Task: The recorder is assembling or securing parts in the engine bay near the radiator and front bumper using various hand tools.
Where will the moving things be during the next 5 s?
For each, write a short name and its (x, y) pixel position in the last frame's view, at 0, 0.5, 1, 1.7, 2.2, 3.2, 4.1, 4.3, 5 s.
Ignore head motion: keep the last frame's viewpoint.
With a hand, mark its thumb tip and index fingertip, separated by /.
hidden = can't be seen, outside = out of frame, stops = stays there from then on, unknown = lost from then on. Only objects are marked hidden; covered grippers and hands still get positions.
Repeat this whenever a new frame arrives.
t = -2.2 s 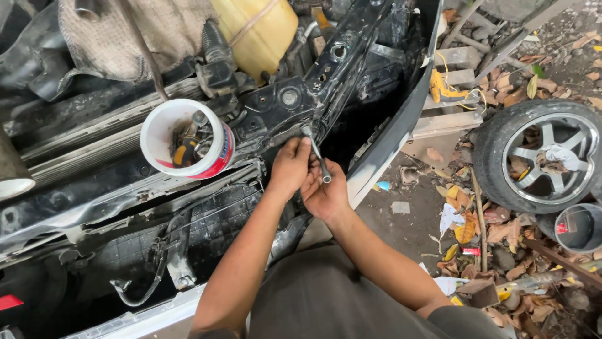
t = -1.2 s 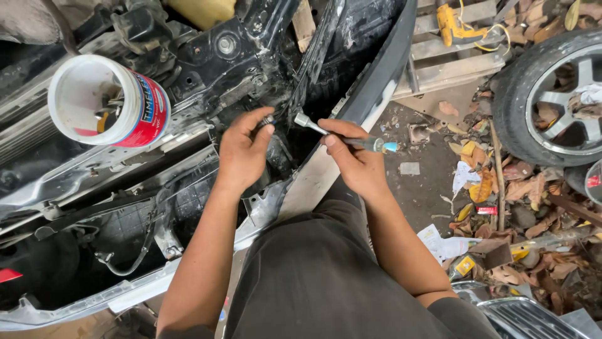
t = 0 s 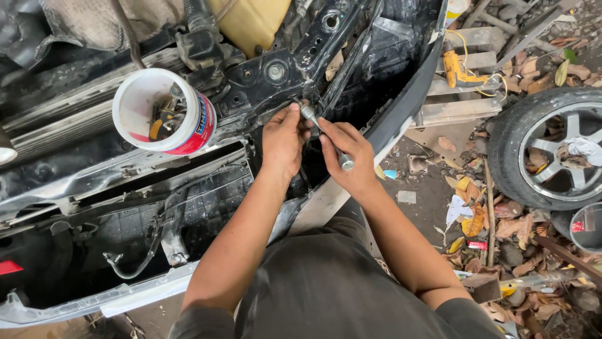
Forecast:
Y-shaped socket wrench: (327, 137) (318, 133) (312, 141) (323, 154) (315, 142) (313, 145) stops
left hand: (294, 105)/(306, 104) (303, 114)/(312, 115) (304, 115)/(315, 118) (296, 114)/(305, 114) (301, 129)/(297, 123) (298, 124)/(298, 122) (302, 118)/(307, 125) (301, 117)/(310, 121) (295, 107)/(301, 113)
right hand: (324, 137)/(321, 119) (315, 130)/(307, 108) (314, 125)/(312, 124) (317, 157)/(319, 141) (320, 134)/(311, 129) (314, 137)/(312, 137) (304, 147)/(307, 121) (312, 160)/(313, 149) (314, 154)/(307, 147)

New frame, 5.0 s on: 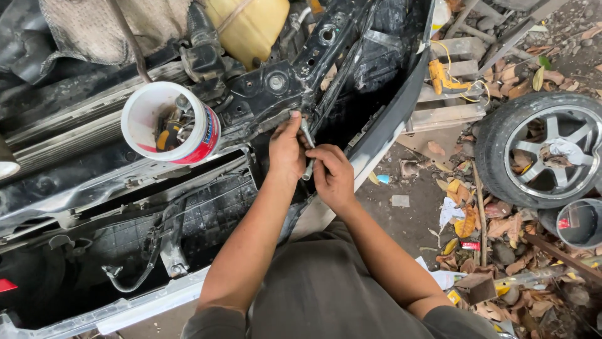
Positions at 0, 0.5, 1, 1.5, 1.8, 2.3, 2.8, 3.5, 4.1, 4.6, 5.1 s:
Y-shaped socket wrench: (311, 148) (341, 157) (313, 106) (268, 69) (243, 48) (223, 57) (227, 59) (259, 69) (294, 79) (301, 85) (301, 71)
white and red plastic tub of hardware: (170, 123) (170, 123) (170, 123) (170, 123) (170, 123) (170, 123) (170, 123) (170, 123) (170, 123) (191, 137) (52, 65)
small dark bolt: hidden (290, 147) (264, 140) hidden hidden hidden hidden hidden hidden hidden hidden
left hand: (296, 114)/(302, 120) (286, 137)/(292, 133) (277, 131)/(279, 124) (267, 77)/(262, 67) (263, 79)/(257, 73) (253, 82)/(249, 86) (175, 17)/(195, 26) (243, 85)/(259, 110) (231, 193)/(227, 200) (158, 147)/(152, 151) (14, 85)/(28, 100)
right hand: (317, 159)/(310, 152) (335, 158)/(337, 144) (313, 114)/(310, 103) (271, 64)/(278, 58) (256, 63)/(252, 49) (231, 70)/(237, 58) (251, 78)/(249, 63) (247, 73)/(246, 57) (282, 93)/(284, 23) (299, 56)/(298, 92) (293, 42)/(283, 56)

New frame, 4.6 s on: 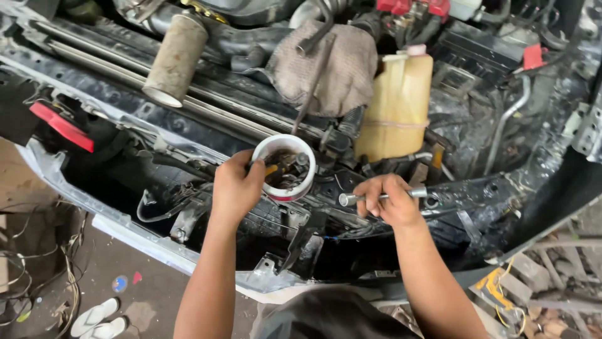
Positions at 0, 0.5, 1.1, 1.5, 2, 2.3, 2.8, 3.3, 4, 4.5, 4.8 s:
Y-shaped socket wrench: (381, 196) (390, 191) (367, 192) (370, 188) (373, 183) (365, 177) (371, 180) (361, 170) (372, 168) (357, 179) (357, 173)
white and red plastic tub of hardware: (284, 168) (255, 69) (265, 75) (265, 92) stops
left hand: (262, 159)/(255, 154) (226, 61)/(223, 70) (247, 55)/(241, 61) (216, 58)/(219, 65) (342, 178)/(335, 179) (360, 193)/(363, 180) (354, 189)/(353, 181) (356, 184)/(357, 179) (367, 186)/(358, 178) (358, 186)/(352, 180) (360, 187)/(353, 179)
right hand: (397, 179)/(375, 198) (401, 172)/(387, 171) (350, 195)/(360, 164) (358, 191)/(354, 191) (340, 202)/(370, 182) (395, 196)/(384, 172) (357, 187)/(375, 167) (354, 198)/(348, 169) (364, 159)/(366, 153) (362, 185)/(344, 171) (351, 191)/(362, 172)

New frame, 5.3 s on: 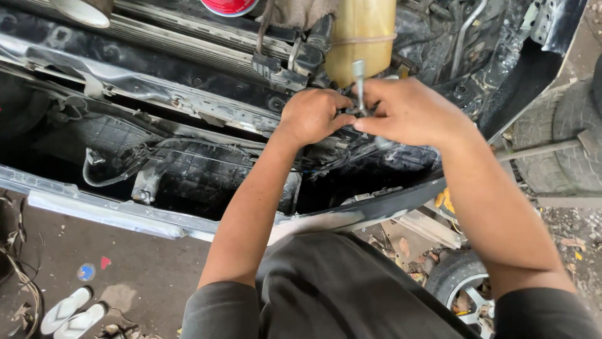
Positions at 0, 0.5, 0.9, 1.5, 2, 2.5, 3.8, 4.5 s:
Y-shaped socket wrench: (361, 102) (359, 103) (367, 97) (356, 95) (357, 100) (344, 111) (450, 72) (395, 158)
left hand: (351, 122)/(350, 110) (355, 120)/(353, 109) (345, 121)/(347, 113) (353, 125)/(351, 109) (347, 123)/(353, 108) (355, 123)/(336, 111) (338, 105)/(333, 103) (323, 169)/(321, 167)
right hand: (360, 123)/(356, 99) (345, 125)/(365, 80) (369, 71)/(355, 77) (363, 116)/(351, 96) (364, 105)/(357, 79) (370, 118)/(372, 113) (423, 69)/(428, 64) (382, 154)/(378, 148)

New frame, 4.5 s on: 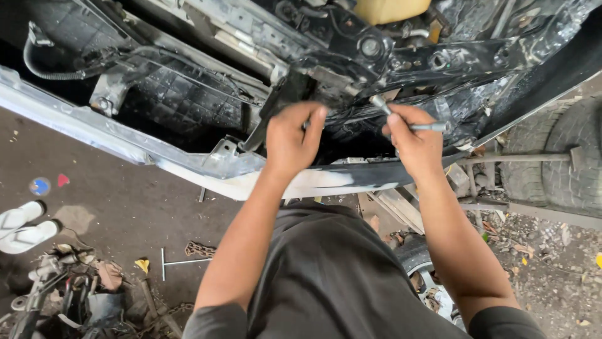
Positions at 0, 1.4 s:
Y-shaped socket wrench: (401, 122) (358, 175)
small dark bolt: (306, 125) (339, 163)
left hand: (323, 107)/(321, 106) (344, 172)/(339, 154)
right hand: (389, 114)/(387, 106) (346, 178)/(343, 169)

